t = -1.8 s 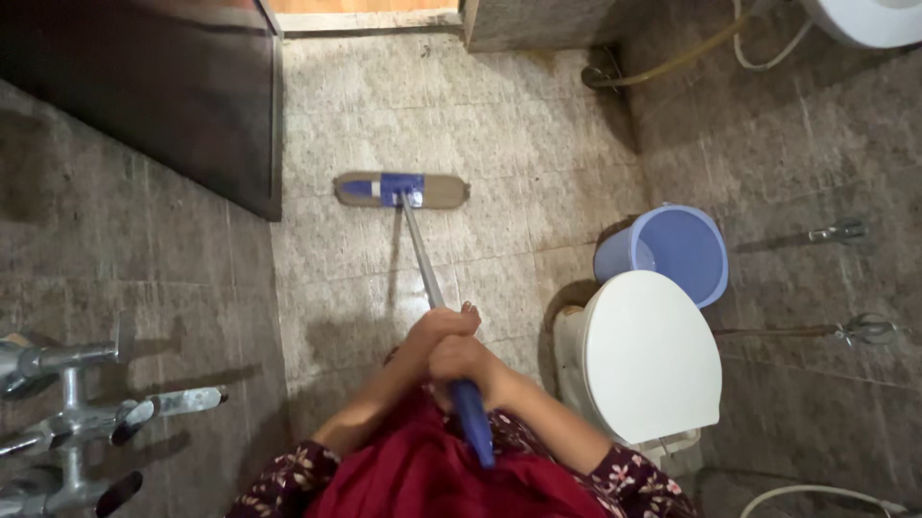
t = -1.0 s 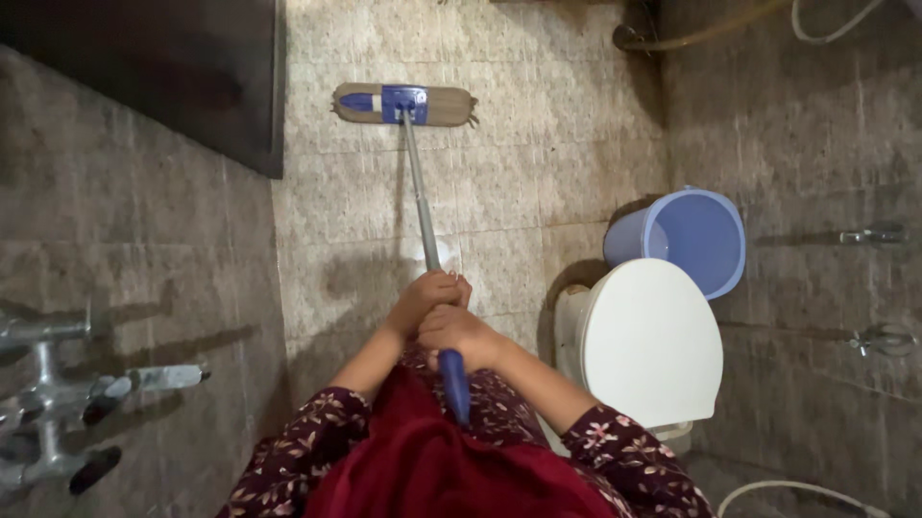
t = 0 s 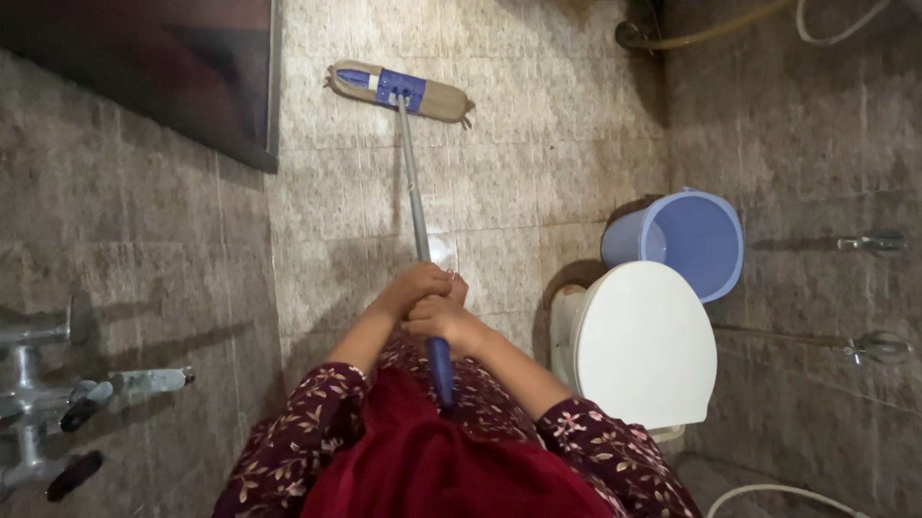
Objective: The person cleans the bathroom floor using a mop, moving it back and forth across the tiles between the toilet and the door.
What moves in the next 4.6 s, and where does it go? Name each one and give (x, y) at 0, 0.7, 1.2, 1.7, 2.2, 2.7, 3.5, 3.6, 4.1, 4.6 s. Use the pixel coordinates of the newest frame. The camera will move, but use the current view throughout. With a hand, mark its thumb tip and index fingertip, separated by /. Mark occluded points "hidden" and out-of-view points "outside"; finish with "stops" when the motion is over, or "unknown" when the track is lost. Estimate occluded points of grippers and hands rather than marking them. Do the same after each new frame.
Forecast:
flat mop with blue and gray handle: (413, 199) (418, 250) (397, 195) (405, 233) (369, 200) (371, 221) (319, 218) (313, 216) (340, 272) (308, 189)
left hand: (449, 296)/(445, 299) (473, 365)/(459, 368) (442, 275)/(436, 272) (480, 335)/(465, 333) (438, 296)/(430, 301) (452, 300)/(448, 304) (392, 307)/(383, 308) (385, 308)/(374, 307) (410, 372)/(403, 362) (386, 283)/(382, 277)
right hand: (420, 351)/(415, 339) (423, 437)/(448, 423) (406, 322)/(423, 316) (440, 390)/(464, 378) (403, 361)/(413, 352) (417, 374)/(435, 365) (365, 370)/(372, 357) (360, 368)/(363, 355) (384, 433)/(394, 419) (348, 343)/(357, 332)

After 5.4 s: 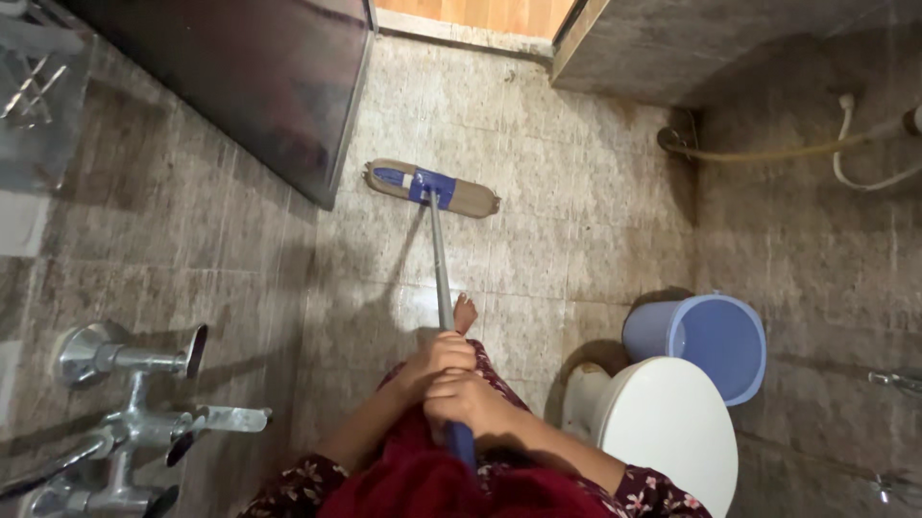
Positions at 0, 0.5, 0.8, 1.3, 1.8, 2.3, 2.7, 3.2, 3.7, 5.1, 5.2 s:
flat mop with blue and gray handle: (439, 262) (419, 190) (430, 198) (453, 174) (421, 146) (421, 146) (423, 109) (427, 160) (398, 117) (443, 49) (437, 43)
left hand: (475, 372)/(465, 370) (440, 302)/(445, 302) (452, 297)/(456, 297) (466, 268)/(465, 264) (434, 249)/(427, 242) (444, 248)/(452, 244) (434, 199)/(431, 201) (449, 258)/(456, 256) (418, 211)/(416, 210) (461, 142)/(464, 135) (458, 143)/(459, 135)
right hand: (438, 439)/(446, 424) (408, 333)/(399, 329) (421, 334)/(425, 326) (435, 306)/(446, 302) (409, 273)/(415, 265) (426, 285)/(422, 267) (412, 222)/(416, 213) (448, 296)/(443, 279) (392, 223)/(387, 228) (431, 151)/(442, 139) (426, 145)/(435, 135)

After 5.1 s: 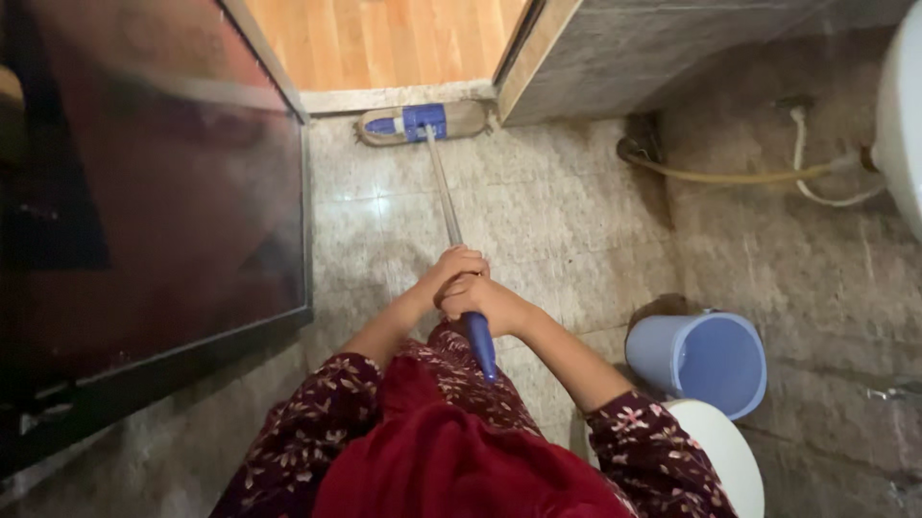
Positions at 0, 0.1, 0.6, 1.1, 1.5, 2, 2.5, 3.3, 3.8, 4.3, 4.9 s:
flat mop with blue and gray handle: (447, 206) (441, 207) (484, 261) (462, 190) (464, 204) (468, 230) (529, 137) (478, 75) (531, 96) (509, 59) (547, 103)
left hand: (478, 293)/(479, 282) (477, 299)/(475, 286) (514, 356)/(509, 349) (462, 283)/(461, 281) (454, 294)/(454, 280) (449, 315)/(454, 311) (482, 218)/(481, 210) (409, 151)/(406, 149) (438, 145)/(438, 142) (429, 102)/(438, 110) (466, 152)/(456, 144)
right hand: (456, 332)/(466, 318) (454, 337)/(462, 326) (478, 395)/(502, 398) (425, 306)/(431, 302) (420, 302)/(432, 298) (400, 316)/(418, 329) (451, 185)/(465, 200) (379, 60)/(385, 79) (428, 75)/(425, 93) (408, 36)/(407, 47) (442, 73)/(443, 87)

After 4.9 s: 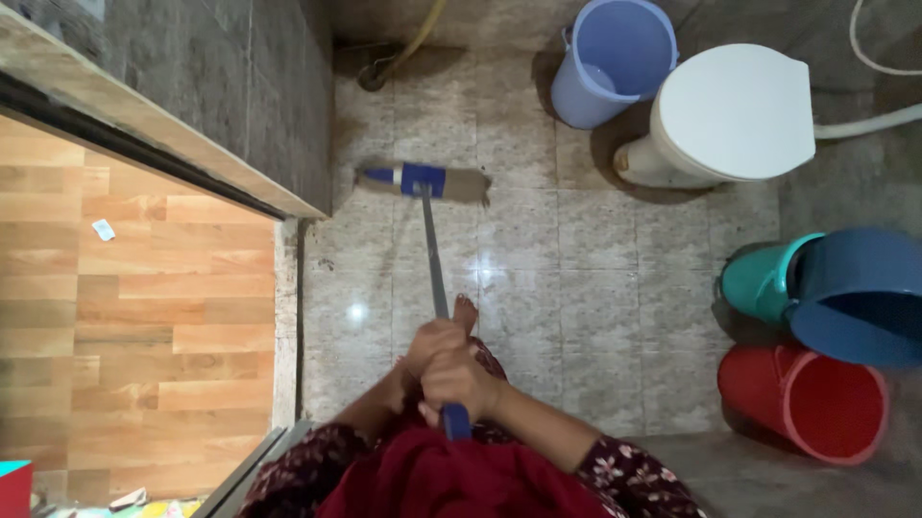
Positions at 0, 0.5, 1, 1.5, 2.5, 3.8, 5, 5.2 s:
flat mop with blue and gray handle: (434, 259) (437, 252) (443, 262) (436, 241) (433, 205) (397, 265) (417, 255) (410, 261)
left hand: (471, 345)/(457, 353) (474, 339)/(474, 339) (486, 372)/(479, 366) (471, 335)/(476, 334) (450, 309)/(444, 301) (401, 363)/(396, 361) (408, 353)/(409, 354) (405, 355)/(402, 353)
right hand: (425, 397)/(445, 399) (437, 398)/(458, 396) (439, 424)/(470, 418) (431, 387)/(448, 385) (404, 335)/(424, 333) (344, 401)/(357, 400) (357, 399)/(364, 396) (345, 404)/(354, 401)

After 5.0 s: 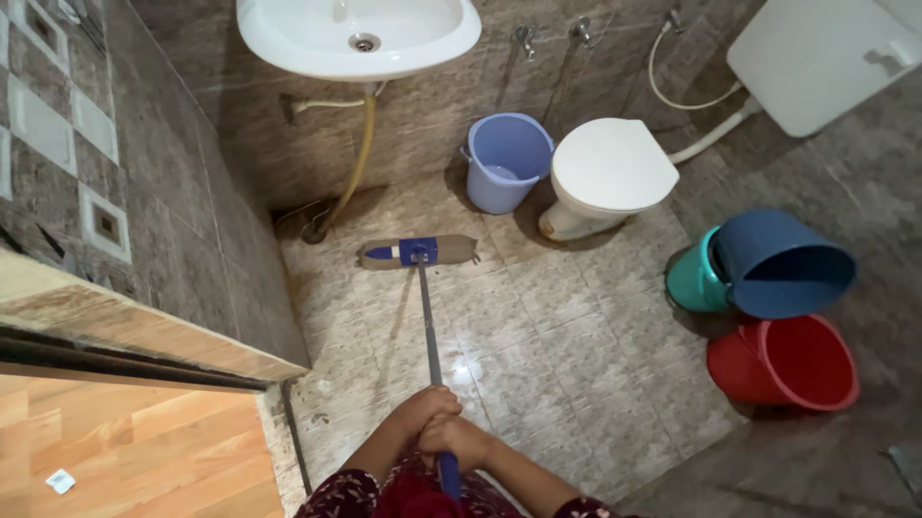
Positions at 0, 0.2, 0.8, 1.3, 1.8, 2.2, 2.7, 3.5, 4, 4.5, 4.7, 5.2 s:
flat mop with blue and gray handle: (429, 331) (428, 336) (440, 358) (438, 311) (445, 366) (461, 310) (466, 303) (477, 327) (475, 302) (423, 358) (421, 345) (458, 307)
left hand: (451, 420)/(451, 420) (451, 421)/(447, 420) (471, 454)/(470, 453) (454, 394)/(450, 389) (461, 468)/(459, 464) (479, 392)/(469, 388) (465, 384)/(458, 377) (482, 416)/(467, 412) (466, 385)/(461, 381) (413, 444)/(411, 440) (412, 436)/(411, 431) (436, 393)/(434, 391)
right hand: (432, 471)/(438, 464) (427, 477)/(433, 469) (433, 507)/(460, 502) (433, 437)/(443, 431) outside/(445, 512) (444, 436)/(459, 430) (444, 424)/(455, 419) (449, 448)/(473, 444) (444, 417)/(457, 413) (351, 493)/(368, 482) (352, 482)/(374, 464) (401, 429)/(407, 418)

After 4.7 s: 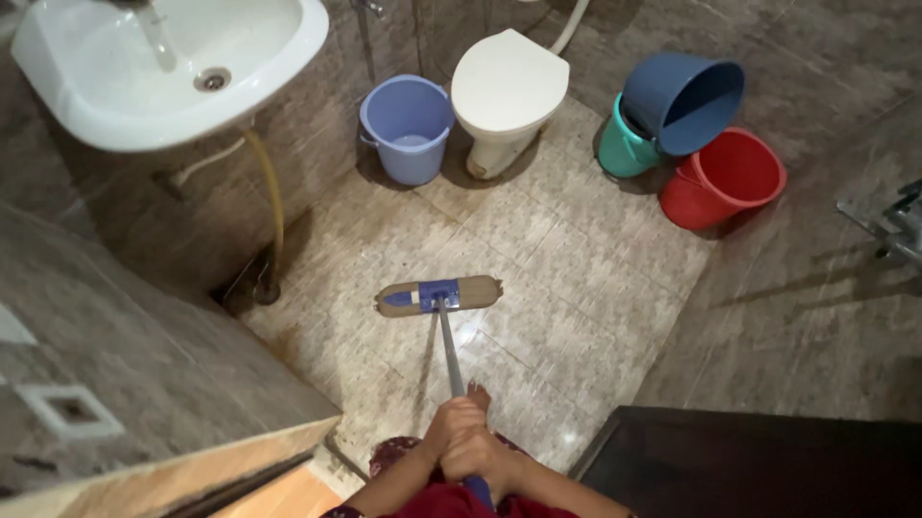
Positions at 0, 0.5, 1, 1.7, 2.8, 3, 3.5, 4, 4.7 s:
flat mop with blue and gray handle: (449, 350) (461, 296) (455, 336) (462, 289) (472, 322) (484, 294) (485, 295) (471, 343) (480, 275)
left hand: (482, 432)/(479, 428) (481, 382)/(478, 381) (480, 412)/(475, 412) (493, 381)/(493, 381) (515, 405)/(511, 405) (524, 378)/(516, 378) (505, 374)/(503, 369) (500, 434)/(482, 433) (485, 353)/(481, 348)
right hand: (463, 507)/(471, 480) (472, 433)/(472, 420) (459, 480)/(468, 470) (472, 432)/(481, 420) (486, 443)/(513, 445) (506, 416)/(525, 410) (491, 421)/(500, 410) (464, 494)/(480, 484) (471, 391)/(477, 382)

